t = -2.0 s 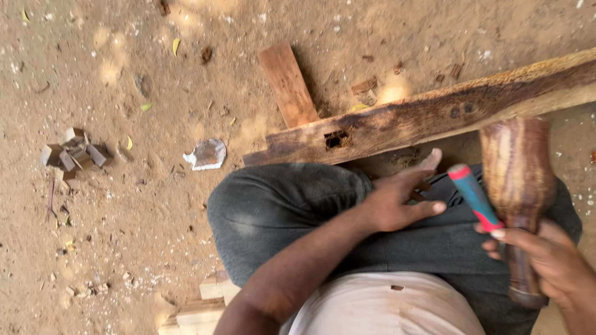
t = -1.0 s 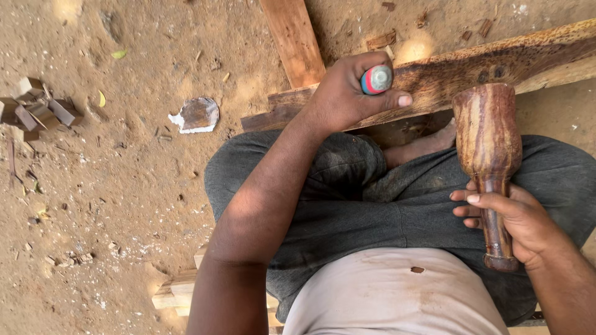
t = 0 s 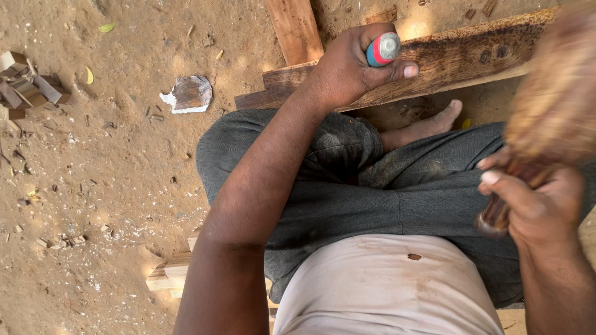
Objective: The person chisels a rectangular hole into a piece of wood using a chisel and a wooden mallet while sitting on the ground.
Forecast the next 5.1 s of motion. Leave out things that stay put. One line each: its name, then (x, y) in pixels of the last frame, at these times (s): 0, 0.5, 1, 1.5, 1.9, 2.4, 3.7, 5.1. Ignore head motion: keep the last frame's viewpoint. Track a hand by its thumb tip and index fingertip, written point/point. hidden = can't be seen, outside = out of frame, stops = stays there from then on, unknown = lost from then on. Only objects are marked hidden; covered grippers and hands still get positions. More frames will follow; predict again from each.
chisel with blue and red handle: (379, 53) (379, 60) (376, 75) (376, 63) (369, 66) (358, 72) (279, 110) (368, 59)
wooden mallet: (551, 116) (575, 75) (474, 80) (468, 75) outside outside (528, 182) (560, 168)
left hand: (416, 76)/(391, 70) (412, 80)/(387, 73) (408, 93)/(398, 79) (401, 90)/(387, 78) (398, 89)/(381, 82) (385, 92)/(369, 87) (294, 119)/(323, 93) (404, 72)/(395, 50)
right hand: (494, 174)/(498, 165) (490, 147)/(512, 129) (456, 133)/(499, 83) (454, 130)/(490, 86) (545, 123)/(564, 103) (565, 127)/(591, 98) (500, 221)/(523, 214) (522, 201)/(536, 206)

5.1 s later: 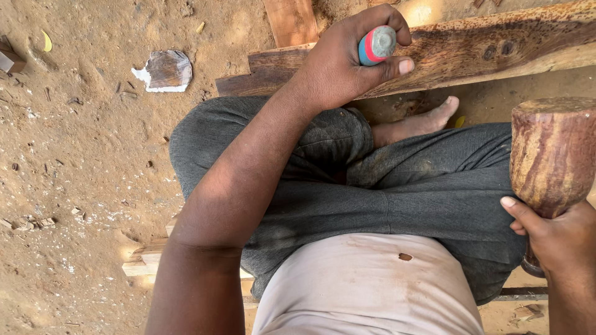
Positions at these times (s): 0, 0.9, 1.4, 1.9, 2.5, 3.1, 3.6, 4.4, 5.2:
chisel with blue and red handle: (374, 48) (348, 79) (338, 85) (326, 59) (289, 29) (313, 33) (368, 93) (341, 87) (408, 32)
wooden mallet: (551, 172) (447, 81) (417, 85) (442, 114) (511, 193) (516, 189) (565, 167) (519, 168) (525, 164)
left hand: (413, 67)/(405, 41) (383, 86)/(376, 49) (370, 91)/(369, 60) (353, 69)/(355, 53) (329, 26)/(319, 5) (352, 50)/(338, 36) (391, 100)/(398, 81) (372, 98)/(370, 76) (439, 57)/(424, 5)
right hand: (510, 202)/(522, 208) (427, 143)/(478, 79) (417, 146)/(463, 80) (421, 191)/(452, 137) (482, 223)/(511, 214) (487, 220)/(513, 208) (508, 202)/(533, 194) (494, 219)/(531, 196) (494, 201)/(507, 196)

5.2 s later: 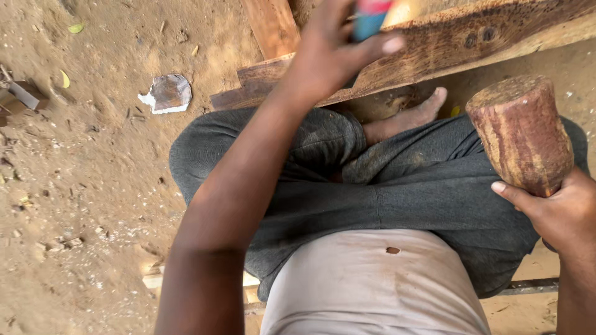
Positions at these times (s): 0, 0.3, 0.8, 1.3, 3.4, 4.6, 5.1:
chisel with blue and red handle: (366, 25) (476, 10) (439, 32) (329, 47) (287, 105) (281, 95) (278, 94)
wooden mallet: (526, 144) (516, 149) (566, 131) (519, 157) (557, 138) (556, 134) (565, 131)
left hand: (396, 44)/outside (498, 29)/(491, 4) (447, 56)/(443, 36) (344, 82)/(344, 55) (319, 102)/(306, 101) (305, 100)/(299, 94) (304, 97)/(297, 93)
right hand: (498, 186)/(512, 180) (491, 188)/(510, 172) (517, 172)/(522, 179) (493, 211)/(506, 208) (540, 189)/(552, 210) (550, 212)/(563, 236) (552, 187)/(569, 189)

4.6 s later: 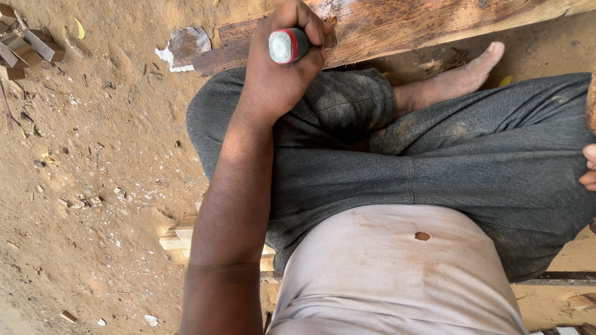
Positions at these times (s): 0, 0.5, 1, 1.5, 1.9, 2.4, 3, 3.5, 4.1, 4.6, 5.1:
chisel with blue and red handle: (292, 45) (289, 43) (301, 34) (325, 18) (339, 21) (345, 6) outside (354, 13) (382, 15) (356, 4) outside
wooden mallet: (591, 107) outside (583, 92) outside outside outside outside outside outside outside outside
left hand: (320, 52)/(314, 43) (320, 49)/(312, 42) (331, 41)/(322, 36) (346, 47)/(344, 34) (380, 54)/(380, 37) (385, 45)/(391, 17) (394, 28)/outside (379, 51)/(390, 19) (393, 48)/(399, 8) (384, 41)/(393, 7) (386, 41)/(395, 2)
right hand: (570, 192)/(581, 218) (577, 166)/(595, 169) (502, 146)/(578, 76) (421, 102)/outside (515, 79)/outside (564, 80)/outside (592, 135)/outside (498, 106)/(537, 54) (476, 129)/(520, 66) (590, 90)/outside (555, 129)/outside

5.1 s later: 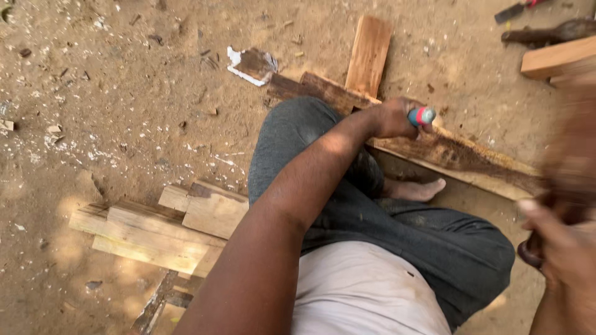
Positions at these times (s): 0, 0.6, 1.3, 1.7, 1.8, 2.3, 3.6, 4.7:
chisel with blue and red handle: (418, 117) (409, 120) (409, 128) (412, 126) (407, 125) (407, 120) (406, 119) hidden
wooden mallet: (568, 163) (469, 152) (473, 157) (569, 192) (454, 141) (554, 199) (506, 215) (501, 279)
left hand: (418, 146)/(428, 133) (414, 148)/(424, 138) (408, 153)/(419, 142) (412, 149)/(421, 138) (411, 149)/(422, 138) (409, 145)/(422, 133) (391, 101)/(374, 77) unknown
right hand: (490, 211)/(507, 196) (453, 201)/(467, 177) (455, 202)/(477, 176) (463, 217)/(487, 196) (465, 214)/(490, 192) (481, 218)/(510, 202) (470, 231)/(469, 226) (462, 290)/(473, 292)

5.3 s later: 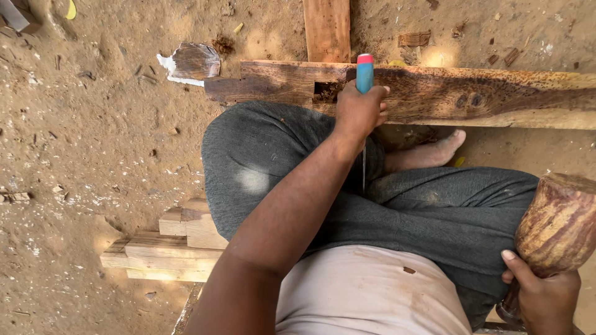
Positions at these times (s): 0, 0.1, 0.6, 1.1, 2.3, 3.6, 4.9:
chisel with blue and red handle: (364, 100) (365, 102) (329, 86) (341, 94) (337, 96) (366, 90) (377, 90)
wooden mallet: (554, 237) (553, 238) (535, 218) (517, 224) (516, 226) (463, 107) outside
left hand: (386, 90)/(379, 90) (385, 91)/(377, 89) (360, 91)/(355, 76) (374, 96)/(371, 86) (356, 107)/(364, 96) (386, 106)/(388, 77) (407, 111)/(407, 97)
right hand: (507, 255)/(515, 262) (509, 255)/(518, 262) (503, 242)/(508, 257) (492, 242)/(495, 255) (492, 245)/(495, 254) (446, 162)/(522, 107) (482, 151)/(574, 108)

